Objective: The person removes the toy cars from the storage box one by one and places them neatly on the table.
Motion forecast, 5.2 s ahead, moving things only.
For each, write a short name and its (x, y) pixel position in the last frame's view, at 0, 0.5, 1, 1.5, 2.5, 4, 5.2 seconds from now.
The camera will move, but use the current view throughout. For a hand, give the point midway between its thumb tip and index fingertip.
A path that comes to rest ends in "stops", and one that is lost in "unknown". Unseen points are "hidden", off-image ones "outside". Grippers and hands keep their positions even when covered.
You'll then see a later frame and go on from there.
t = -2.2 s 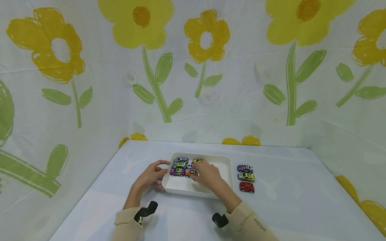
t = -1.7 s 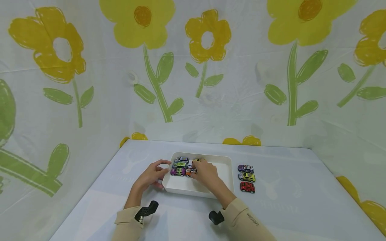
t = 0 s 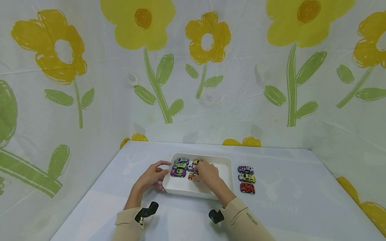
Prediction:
orange and white toy car: (194, 177) (199, 178) (211, 180) (215, 181) (223, 174) (256, 167) (261, 170)
right hand: (192, 177) (198, 180) (210, 182) (214, 183) (222, 177) (255, 171) (261, 173)

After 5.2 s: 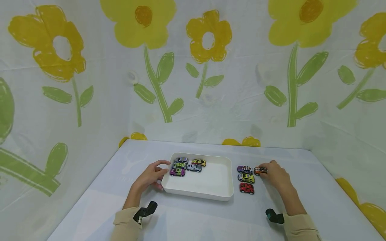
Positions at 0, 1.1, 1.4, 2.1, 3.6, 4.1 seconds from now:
right hand: (261, 173) (260, 173) (260, 173) (260, 172) (243, 167) (224, 170)

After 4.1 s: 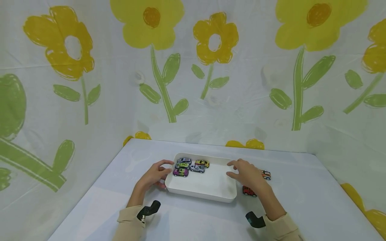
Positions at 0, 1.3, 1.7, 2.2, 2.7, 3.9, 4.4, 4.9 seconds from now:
silver-blue toy car: (197, 169) (197, 169) (194, 168) (194, 167) (194, 168) (199, 174) (206, 177) (214, 180)
right hand: (227, 171) (200, 172) (195, 168) (193, 168) (194, 169) (199, 176) (206, 180) (214, 183)

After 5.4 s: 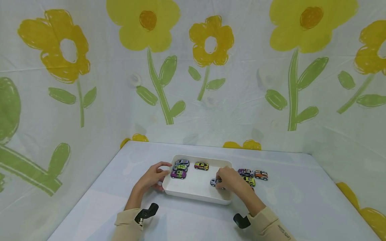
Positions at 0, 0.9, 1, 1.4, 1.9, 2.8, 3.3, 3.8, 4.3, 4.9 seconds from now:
silver-blue toy car: (215, 183) (229, 174) (234, 174) (244, 174) (254, 176) (260, 181) stops
right hand: (215, 185) (229, 179) (234, 178) (245, 180) (254, 181) (263, 184) stops

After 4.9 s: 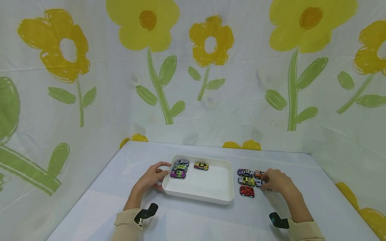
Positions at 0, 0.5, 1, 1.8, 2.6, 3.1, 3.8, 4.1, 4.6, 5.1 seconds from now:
right hand: (262, 186) (260, 182) (253, 180) (239, 181) (219, 180) (213, 177) (201, 168) (198, 167) (195, 168) (196, 171)

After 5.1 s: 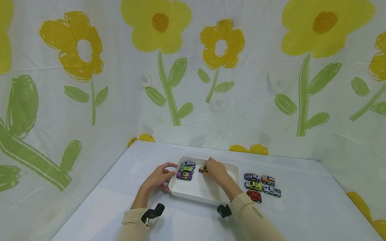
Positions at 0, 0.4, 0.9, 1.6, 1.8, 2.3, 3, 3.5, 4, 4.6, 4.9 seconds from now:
yellow toy car with red trim: (204, 169) (204, 172) (205, 172) (206, 175) (205, 178) (210, 181) (225, 181) (241, 181) (262, 186) (269, 194) (270, 197)
right hand: (203, 173) (203, 175) (204, 176) (205, 179) (205, 182) (208, 185) (223, 185) (239, 186) (259, 191) (269, 198) (269, 200)

